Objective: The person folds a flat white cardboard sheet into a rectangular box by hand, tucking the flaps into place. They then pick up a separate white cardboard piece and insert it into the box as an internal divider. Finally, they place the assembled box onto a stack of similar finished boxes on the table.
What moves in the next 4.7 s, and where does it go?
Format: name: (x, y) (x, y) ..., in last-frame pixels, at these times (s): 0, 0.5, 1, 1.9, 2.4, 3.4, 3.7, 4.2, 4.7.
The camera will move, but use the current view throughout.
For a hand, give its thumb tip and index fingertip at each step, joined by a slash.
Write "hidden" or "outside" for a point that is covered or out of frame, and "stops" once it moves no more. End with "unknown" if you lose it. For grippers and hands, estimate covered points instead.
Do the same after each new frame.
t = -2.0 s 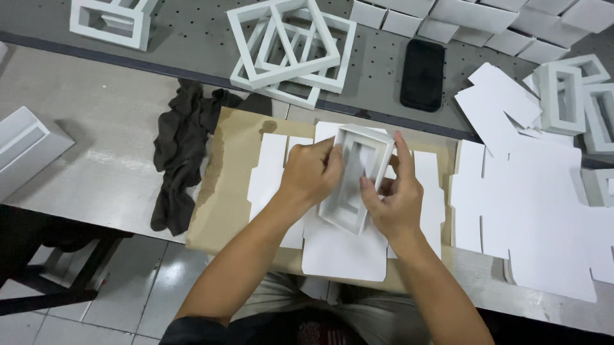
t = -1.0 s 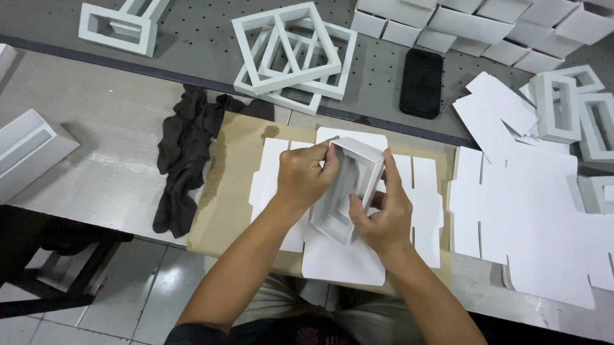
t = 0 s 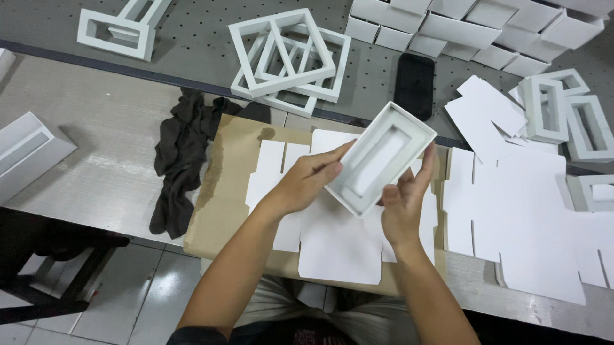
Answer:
white cardboard box with insert: (381, 159) (370, 173) (404, 212) (398, 2) outside outside outside hidden hidden
left hand: (345, 158)/(356, 141) (330, 160)/(347, 151) (362, 171)/(367, 144) (364, 27)/(343, 3) outside outside (368, 92)/(371, 53) (319, 288)/(327, 245) (307, 274)/(327, 257)
right hand: (392, 188)/(429, 148) (412, 173)/(410, 148) (427, 177)/(407, 160) (378, 162)/(381, 140) (353, 176)/(354, 153) (351, 177)/(349, 161) (352, 177)/(348, 168) (344, 261)/(345, 229) (344, 286)/(343, 262)

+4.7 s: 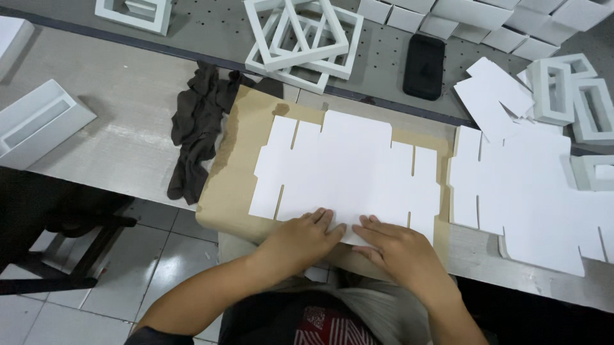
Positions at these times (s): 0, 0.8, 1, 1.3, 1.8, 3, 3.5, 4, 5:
left hand: (320, 240)/(340, 224) (320, 256)/(334, 222) (317, 248)/(335, 224) (325, 243)/(328, 234) (300, 234)/(340, 211) (325, 212)/(333, 202) (319, 203)/(328, 198) (325, 185)/(342, 167) (342, 207)/(351, 173)
right hand: (356, 250)/(355, 228) (360, 269)/(358, 223) (364, 261)/(358, 228) (370, 251)/(360, 231) (385, 243)/(366, 227) (363, 223)/(366, 204) (374, 208)/(368, 201) (373, 189)/(372, 173) (345, 213)/(356, 182)

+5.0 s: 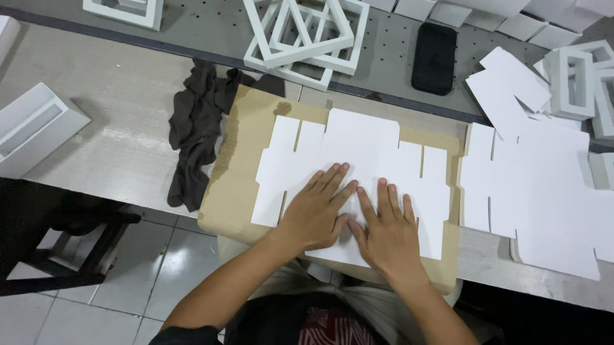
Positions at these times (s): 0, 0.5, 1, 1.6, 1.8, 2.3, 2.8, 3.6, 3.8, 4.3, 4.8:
flat white die-cut cardboard sheet: (355, 185) (355, 184) (357, 185) (356, 185) (355, 185) (355, 184) (356, 184) (363, 166) (362, 170) stops
left hand: (346, 216)/(355, 181) (343, 212)/(357, 182) (351, 197)/(355, 179) (338, 198)/(341, 180) (339, 195)/(338, 180) (329, 189)/(335, 179) (240, 197)/(255, 145) (330, 239)/(338, 229) (322, 249)/(333, 243) (340, 224)/(351, 206) (351, 217)/(370, 202)
right hand: (349, 222)/(361, 189) (350, 214)/(360, 188) (364, 200)/(377, 192) (365, 203)/(368, 195) (364, 202)/(368, 193) (357, 200)/(366, 177) (396, 202)/(390, 202) (366, 255)/(353, 231) (373, 256)/(358, 239) (371, 226)/(383, 209) (416, 227)/(441, 206)

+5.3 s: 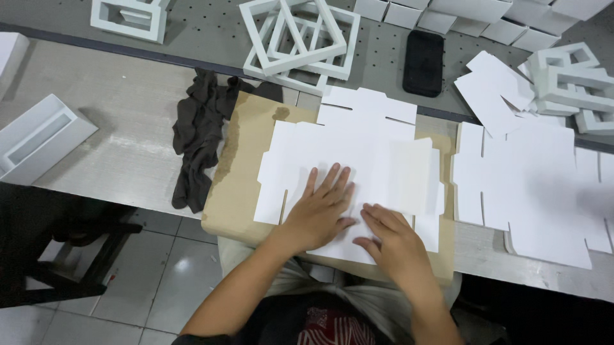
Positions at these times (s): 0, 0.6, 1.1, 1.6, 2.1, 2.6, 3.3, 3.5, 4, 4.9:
flat white die-cut cardboard sheet: (359, 171) (361, 170) (362, 170) (361, 169) (365, 163) (362, 163) (368, 168) (348, 203) (358, 190) (360, 184)
left hand: (356, 220)/(353, 185) (342, 218)/(360, 198) (349, 192)/(363, 174) (361, 194)/(365, 171) (361, 193)/(366, 170) (362, 195)/(365, 172) (265, 188)/(277, 137) (296, 193)/(300, 185) (325, 230)/(333, 228) (320, 226)/(339, 201)
right hand: (355, 241)/(362, 212) (366, 227)/(364, 216) (369, 189)/(369, 170) (362, 194)/(370, 169) (364, 193)/(374, 166) (363, 195)/(371, 169) (400, 204)/(402, 207) (436, 229)/(440, 244) (349, 262)/(353, 225) (384, 231)/(382, 221)

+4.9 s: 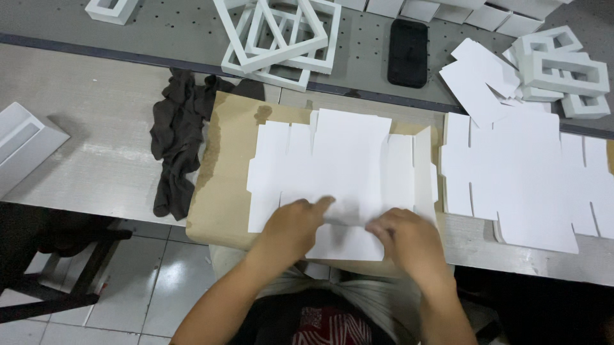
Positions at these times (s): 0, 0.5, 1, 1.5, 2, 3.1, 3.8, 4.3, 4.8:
flat white die-cut cardboard sheet: (347, 182) (349, 182) (350, 182) (349, 178) (351, 184) (349, 181) (342, 173) (351, 169) (338, 169)
left hand: (308, 226)/(327, 200) (329, 224)/(332, 204) (316, 215)/(333, 203) (319, 187)/(340, 159) (341, 212)/(342, 175) (335, 210)/(346, 172) (314, 237)/(320, 232) (322, 234)/(343, 225) (339, 232)/(341, 215)
right hand: (373, 228)/(371, 218) (369, 227)/(363, 201) (370, 215)/(367, 200) (374, 192)/(374, 171) (360, 207)/(363, 181) (358, 198)/(353, 175) (420, 226)/(392, 212) (362, 237)/(359, 226) (377, 220)/(392, 191)

